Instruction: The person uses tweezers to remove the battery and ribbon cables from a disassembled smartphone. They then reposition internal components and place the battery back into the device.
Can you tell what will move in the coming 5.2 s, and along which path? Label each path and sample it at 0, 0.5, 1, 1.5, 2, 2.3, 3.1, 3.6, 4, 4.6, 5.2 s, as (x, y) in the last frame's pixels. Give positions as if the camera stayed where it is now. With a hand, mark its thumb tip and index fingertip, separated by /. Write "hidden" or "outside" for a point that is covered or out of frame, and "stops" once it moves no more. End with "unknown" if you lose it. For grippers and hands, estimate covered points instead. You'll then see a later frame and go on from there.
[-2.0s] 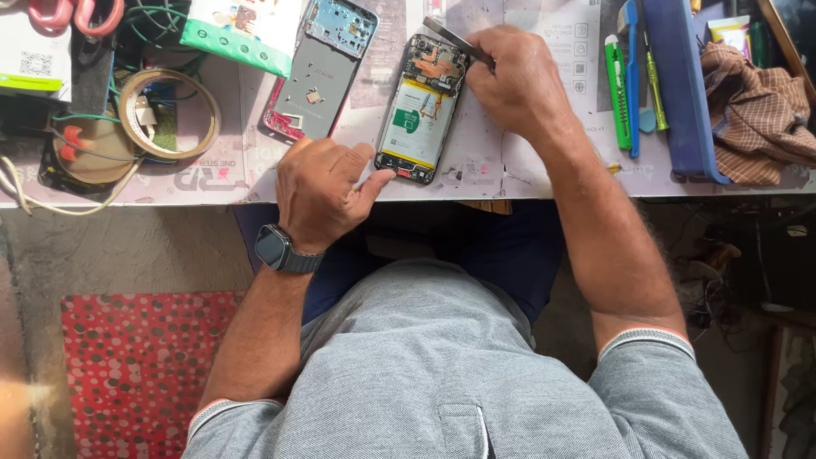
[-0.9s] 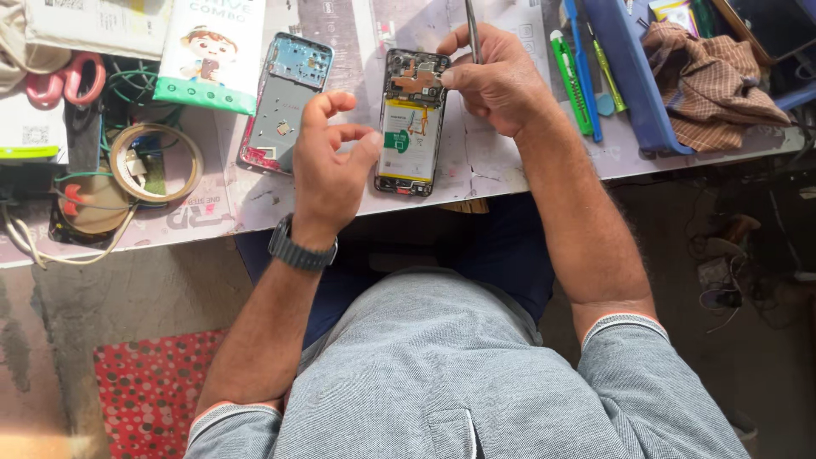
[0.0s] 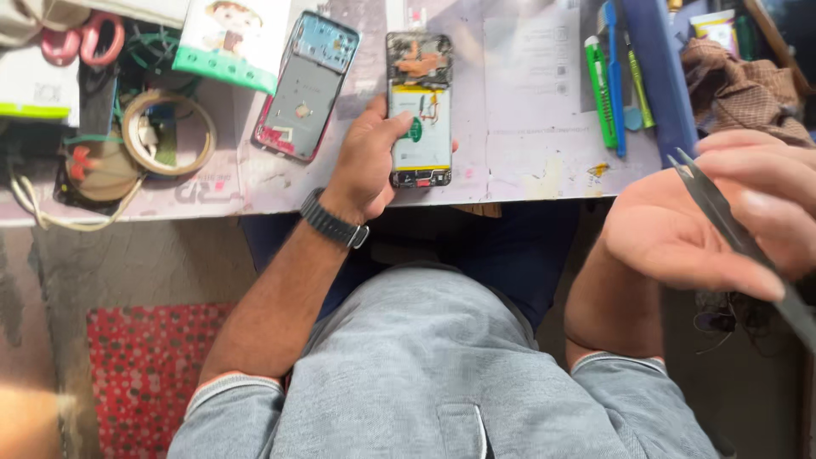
opened smartphone with exposed circuit board: (420, 110) (420, 139) (413, 174) (413, 161) (410, 143) (411, 136) (415, 140) (407, 143) (402, 142) (396, 147) (399, 148)
metal tweezers: (746, 249) (512, 80) (489, 107) (488, 107) (488, 107) (488, 107) (488, 107) (488, 107) (488, 107) (488, 107) (504, 101)
white phone battery with yellow edges: (421, 129) (420, 154) (413, 186) (414, 171) (411, 154) (410, 147) (415, 154) (410, 157) (405, 156) (398, 162) (398, 165)
left hand: (406, 115)/(427, 98) (415, 142)/(433, 115) (414, 165)/(419, 134) (410, 156)/(423, 132) (401, 144)/(413, 125) (403, 136)/(412, 116) (410, 140)/(414, 114) (415, 140)/(411, 117) (414, 143)/(409, 121) (398, 156)/(406, 127) (395, 162)/(407, 129)
right hand: (755, 281)/(725, 191) (501, 97)/(523, 71) (484, 129)/(511, 102) unknown

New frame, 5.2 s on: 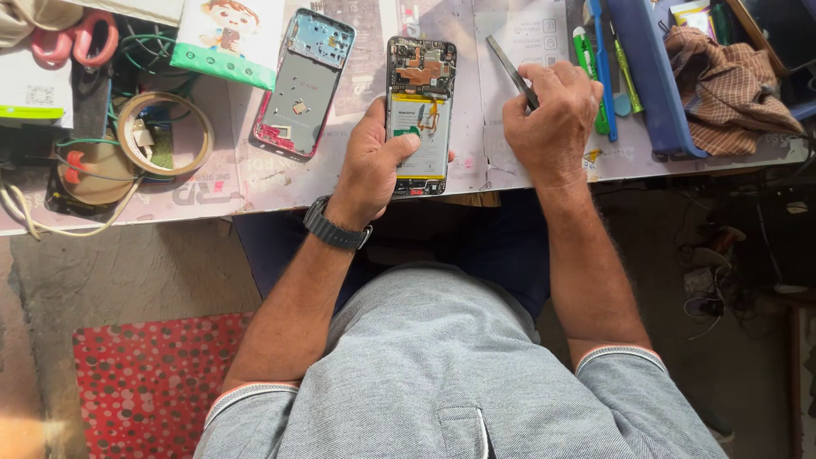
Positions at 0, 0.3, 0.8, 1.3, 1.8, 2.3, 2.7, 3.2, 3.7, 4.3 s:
opened smartphone with exposed circuit board: (420, 117) (418, 118) (418, 116) (420, 113) (404, 125) (404, 130) (408, 125) (408, 124) (415, 119) (413, 114)
metal tweezers: (516, 78) (513, 78) (514, 77) (513, 74) (525, 81) (538, 88) (570, 79) (556, 76) (559, 79) (552, 58)
left hand: (413, 137)/(423, 103) (411, 139)/(422, 103) (413, 139)/(421, 100) (413, 133)/(422, 97) (381, 109)/(413, 86) (374, 110)/(425, 104) (381, 106)/(434, 107) (380, 106)/(432, 102) (399, 106)/(430, 86) (406, 108)/(432, 88)
right hand: (530, 97)/(525, 72) (520, 93)/(522, 79) (520, 92)/(521, 86) (526, 88)/(526, 86) (549, 62)/(550, 60) (557, 78)/(561, 68) (539, 83)/(552, 67) (530, 84)/(551, 69) (532, 86)/(557, 68) (523, 61)/(545, 52)

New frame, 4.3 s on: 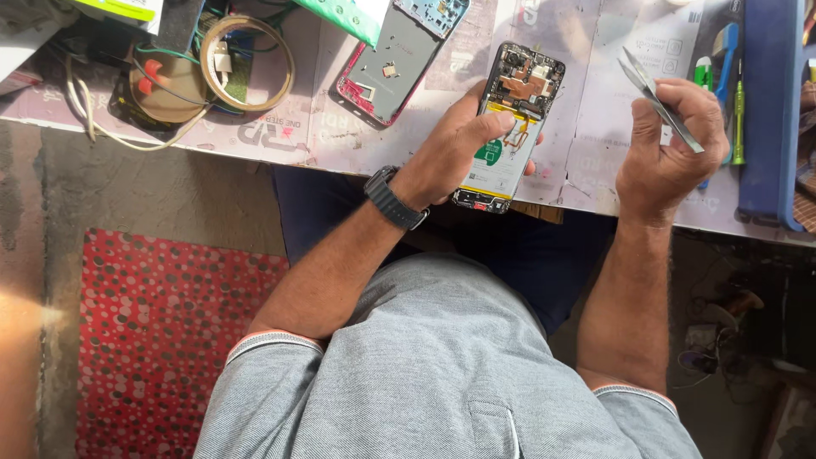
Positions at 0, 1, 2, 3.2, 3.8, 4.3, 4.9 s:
opened smartphone with exposed circuit board: (507, 128) (490, 136) (493, 142) (492, 140) (496, 138) stops
metal tweezers: (660, 102) (558, 247) (560, 248) (562, 256) (510, 241) (533, 249) (552, 249)
left hand: (506, 121)/(532, 104) (472, 107)/(519, 120) (471, 111)/(520, 124) (472, 101)/(522, 122) (476, 100)/(522, 116) stops
right hand: (633, 99)/(659, 96) (532, 246)/(556, 237) (536, 245)/(549, 237) (542, 255)/(557, 251) (487, 245)/(501, 235) (509, 253)/(528, 240) (530, 257)/(550, 241)

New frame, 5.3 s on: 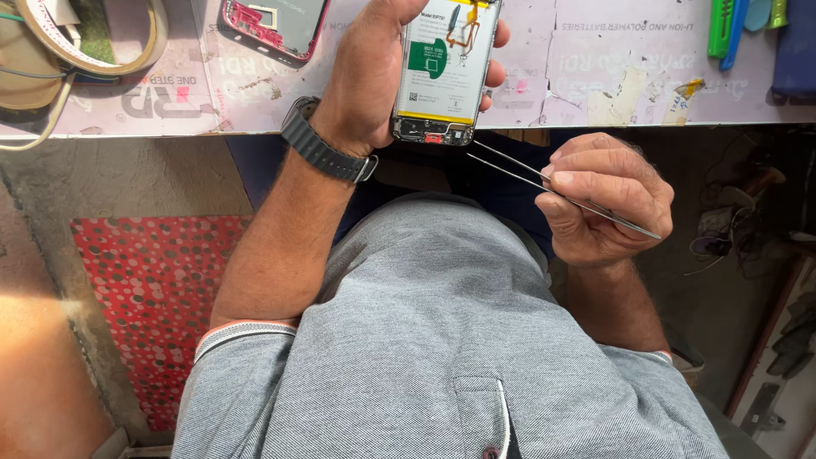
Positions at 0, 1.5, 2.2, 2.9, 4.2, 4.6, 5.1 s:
opened smartphone with exposed circuit board: (450, 45) (456, 48) (462, 21) (457, 34) (459, 42) stops
metal tweezers: (564, 191) (558, 185) (548, 184) (559, 172) (539, 177) (557, 175) (558, 140)
left hand: outside/(486, 3) outside/(487, 10) outside outside outside/(490, 3) outside outside
right hand: (538, 203)/(563, 174) (526, 191)/(550, 175) (518, 177)/(527, 170) (529, 163)/(538, 156) (506, 168)/(516, 159) (522, 169)/(532, 164) (535, 153)/(552, 134)

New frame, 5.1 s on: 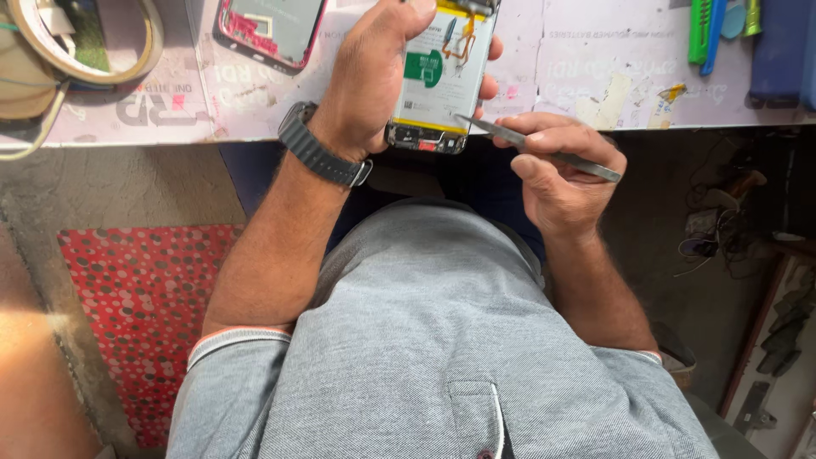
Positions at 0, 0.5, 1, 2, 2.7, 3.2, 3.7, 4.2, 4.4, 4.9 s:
opened smartphone with exposed circuit board: (446, 54) (450, 32) (450, 31) (452, 49) (446, 49) stops
metal tweezers: (539, 148) (541, 120) (540, 121) (540, 119) (537, 121) (552, 132) (548, 141) (547, 140) (549, 137) (542, 115)
left hand: (416, 3)/(475, 11) (421, 3)/outside outside/(481, 1) outside/(476, 1) outside/(476, 5) outside/(475, 6) stops
right hand: (518, 161)/(533, 142) (524, 125)/(539, 113) (526, 123)/(545, 113) (532, 118)/(550, 108) (528, 120)/(544, 108) (538, 130)/(553, 117) (540, 137)/(551, 126) (540, 138)/(552, 128) (542, 133)/(552, 123) (523, 110)/(544, 100)

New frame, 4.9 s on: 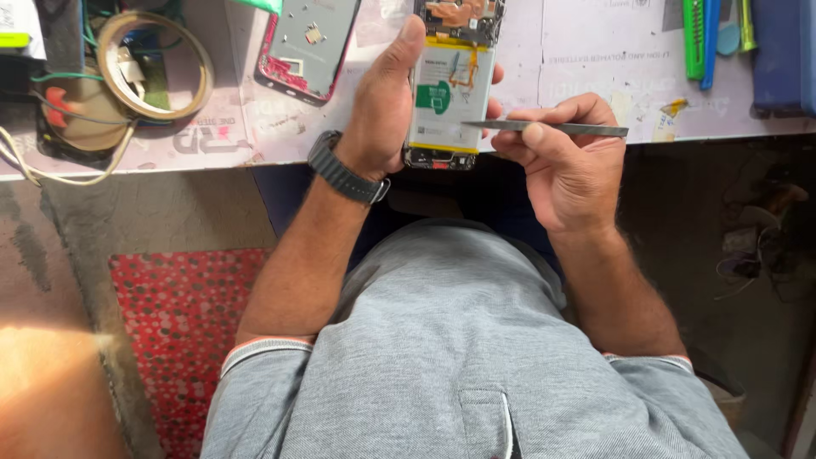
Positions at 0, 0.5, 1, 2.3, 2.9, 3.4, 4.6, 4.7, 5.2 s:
opened smartphone with exposed circuit board: (453, 74) (453, 64) (454, 57) (464, 50) (466, 53) (484, 52) (488, 51) stops
metal tweezers: (546, 128) (706, 106) (691, 81) outside outside hidden hidden hidden hidden
white phone battery with yellow edges: (449, 96) (576, 76) (577, 18) stops
left hand: (398, 31)/(478, 38) (398, 27)/(479, 33) (404, 18)/(484, 32) (465, 67)/(485, 11) (469, 91)/(491, 17) (478, 97)/(506, 10) (483, 95)/outside (477, 97)/(502, 9) (480, 91)/(503, 7)
right hand: (531, 127)/(551, 116) (685, 99)/(711, 97) (655, 79)/(691, 78) (496, 121)/(517, 54) (544, 66)/(557, 52) (513, 49)/(519, 26) (524, 37)/(533, 32) (516, 40)/(527, 36) (529, 36)/(536, 37)

